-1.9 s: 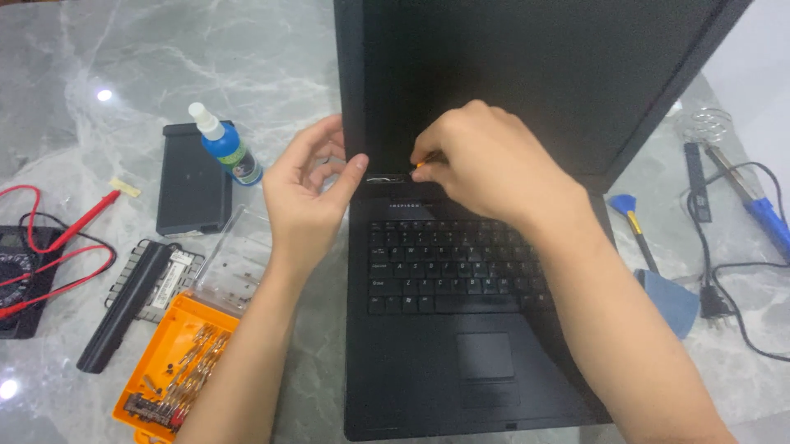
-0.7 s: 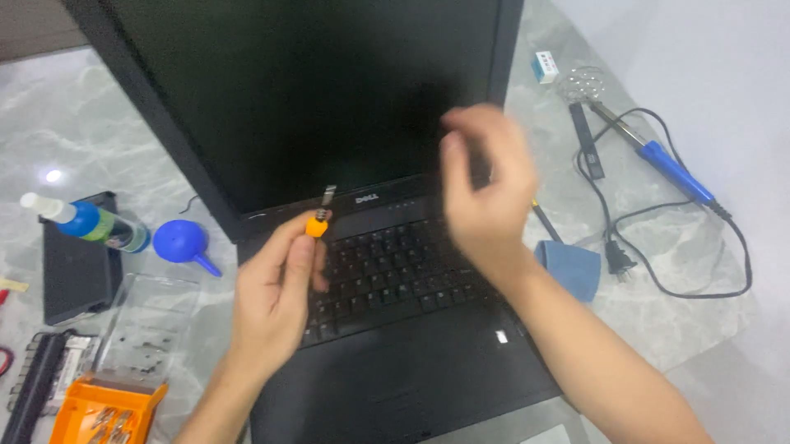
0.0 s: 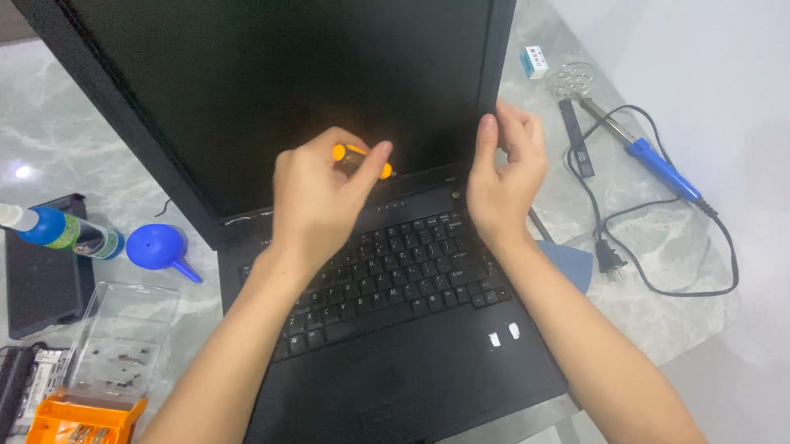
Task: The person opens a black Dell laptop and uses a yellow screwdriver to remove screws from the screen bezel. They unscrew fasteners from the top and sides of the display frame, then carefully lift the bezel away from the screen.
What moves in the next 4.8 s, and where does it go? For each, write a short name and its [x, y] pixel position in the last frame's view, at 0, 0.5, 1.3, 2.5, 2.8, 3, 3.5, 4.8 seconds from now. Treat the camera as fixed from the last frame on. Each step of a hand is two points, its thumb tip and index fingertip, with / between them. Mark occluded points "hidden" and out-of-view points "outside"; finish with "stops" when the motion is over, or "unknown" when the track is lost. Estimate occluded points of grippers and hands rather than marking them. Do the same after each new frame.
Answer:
yellow and black screwdriver: [363, 162] [406, 128] [412, 125] [348, 163] [344, 161] [345, 165] [346, 168] [345, 160]
black screen bezel: [385, 189] [320, 211] [332, 209] [364, 197] stops
small metal screwdriver bit: hidden hidden hidden [429, 163] [427, 163] [422, 161] [406, 165] [404, 175]
left hand: [385, 150]/[367, 149] [427, 123]/[407, 124] [427, 114]/[408, 123] [361, 137]/[354, 149] [358, 139]/[355, 150] [364, 143]/[362, 153] [359, 143]/[363, 155] [364, 147]/[367, 151]
right hand: [493, 116]/[488, 95] [477, 119]/[489, 99] [479, 122]/[486, 103] [471, 123]/[491, 105] [412, 165]/[430, 161] [424, 166]/[428, 161] [406, 164]/[407, 164] [403, 173]/[409, 149]

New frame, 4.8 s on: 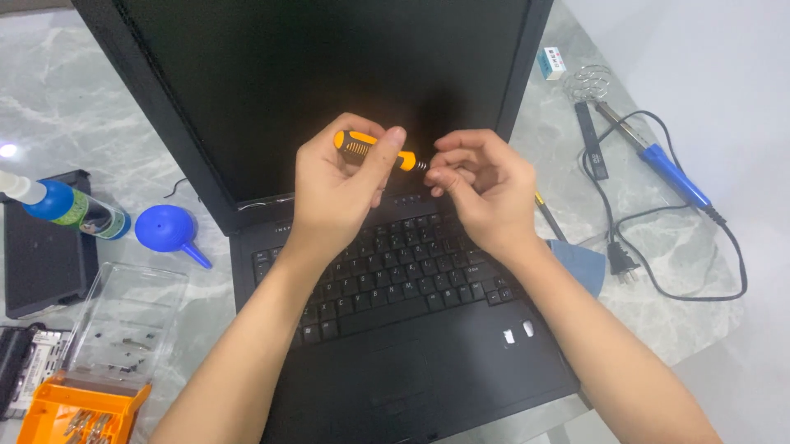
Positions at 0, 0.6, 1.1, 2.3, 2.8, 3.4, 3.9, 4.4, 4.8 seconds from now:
yellow and black screwdriver: [375, 149] [369, 150] [384, 147] [435, 147] [442, 147] hidden hidden [471, 155] [470, 157]
black screen bezel: [384, 195] [384, 195] [384, 195] [360, 204] [366, 201] [366, 199] [373, 196] stops
left hand: [397, 137]/[397, 141] [393, 136]/[380, 137] [406, 133]/[395, 142] [456, 136]/[441, 136] [469, 140]/[452, 137] [455, 153]/[463, 151] [461, 152]/[476, 150] [474, 155]/[476, 153] [475, 157]/[476, 153]
right hand: [428, 166]/[436, 142] [545, 111]/[537, 97] [516, 120]/[531, 99] [469, 163]/[469, 121] [477, 158]/[469, 128] [524, 104]/[499, 93] [535, 101]/[491, 89] [530, 102]/[493, 85] [490, 109]/[499, 87]

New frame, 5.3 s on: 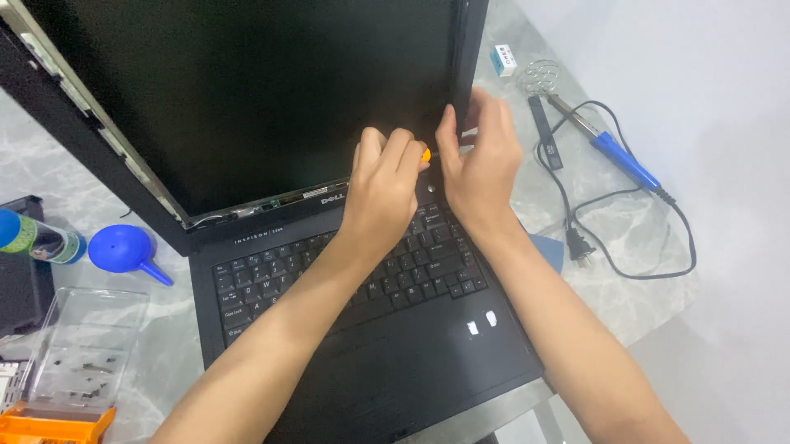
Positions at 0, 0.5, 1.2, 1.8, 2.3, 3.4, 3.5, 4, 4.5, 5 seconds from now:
yellow and black screwdriver: [422, 155] [426, 157] [424, 158] [423, 155] [399, 164] [179, 227] [180, 227] [179, 226] [171, 229] [174, 231]
black screen bezel: [333, 199] [331, 195] [330, 195] [323, 207] [286, 209] [330, 197] stops
small metal screwdriver bit: hidden hidden hidden [448, 153] [434, 160] [210, 189] [213, 192] [206, 195] [194, 204] [199, 205]
left hand: [427, 160]/[431, 151] [428, 162]/[433, 152] [422, 165]/[428, 152] [424, 167]/[425, 151] [403, 172]/[397, 161] [170, 208]/[148, 216] [170, 208]/[147, 220] [169, 208]/[146, 205] [163, 205]/[145, 215] [169, 204]/[146, 212]
right hand: [449, 110]/[462, 94] [450, 112]/[463, 108] [457, 112]/[456, 111] [463, 149]/[467, 125] [458, 141]/[464, 125] [446, 121]/[466, 121] [448, 119]/[467, 122] [443, 115]/[466, 110] [439, 132]/[464, 123] [451, 147]/[476, 153]

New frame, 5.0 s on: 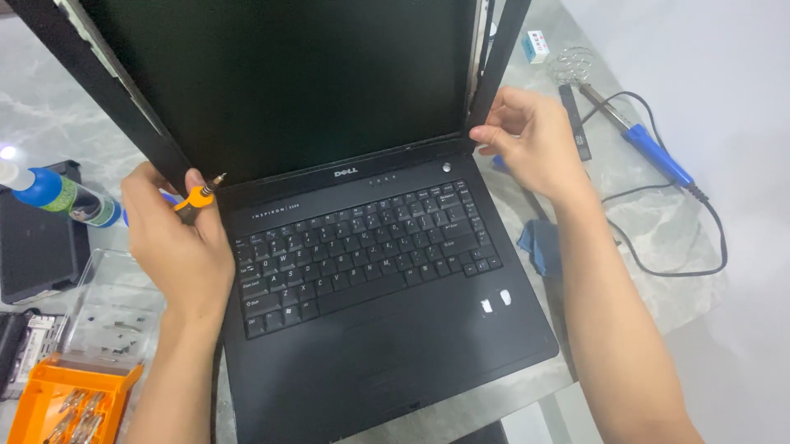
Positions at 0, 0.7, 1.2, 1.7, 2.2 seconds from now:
yellow and black screwdriver: [197, 200] [198, 197] [188, 202] [177, 201] [144, 204]
black screen bezel: [346, 171] [344, 171] [336, 177] stops
small metal screwdriver bit: [222, 176] [223, 174] [215, 181] [201, 181] hidden
left hand: [194, 174]/[173, 180] [191, 174]/[172, 183] [177, 179]/[152, 173] [161, 178]/[143, 181] [144, 180]/[130, 173]
right hand: [472, 130]/[497, 137] [466, 128]/[479, 133] [460, 129]/[473, 135] [452, 130]/[475, 130] [468, 116]/[473, 130]

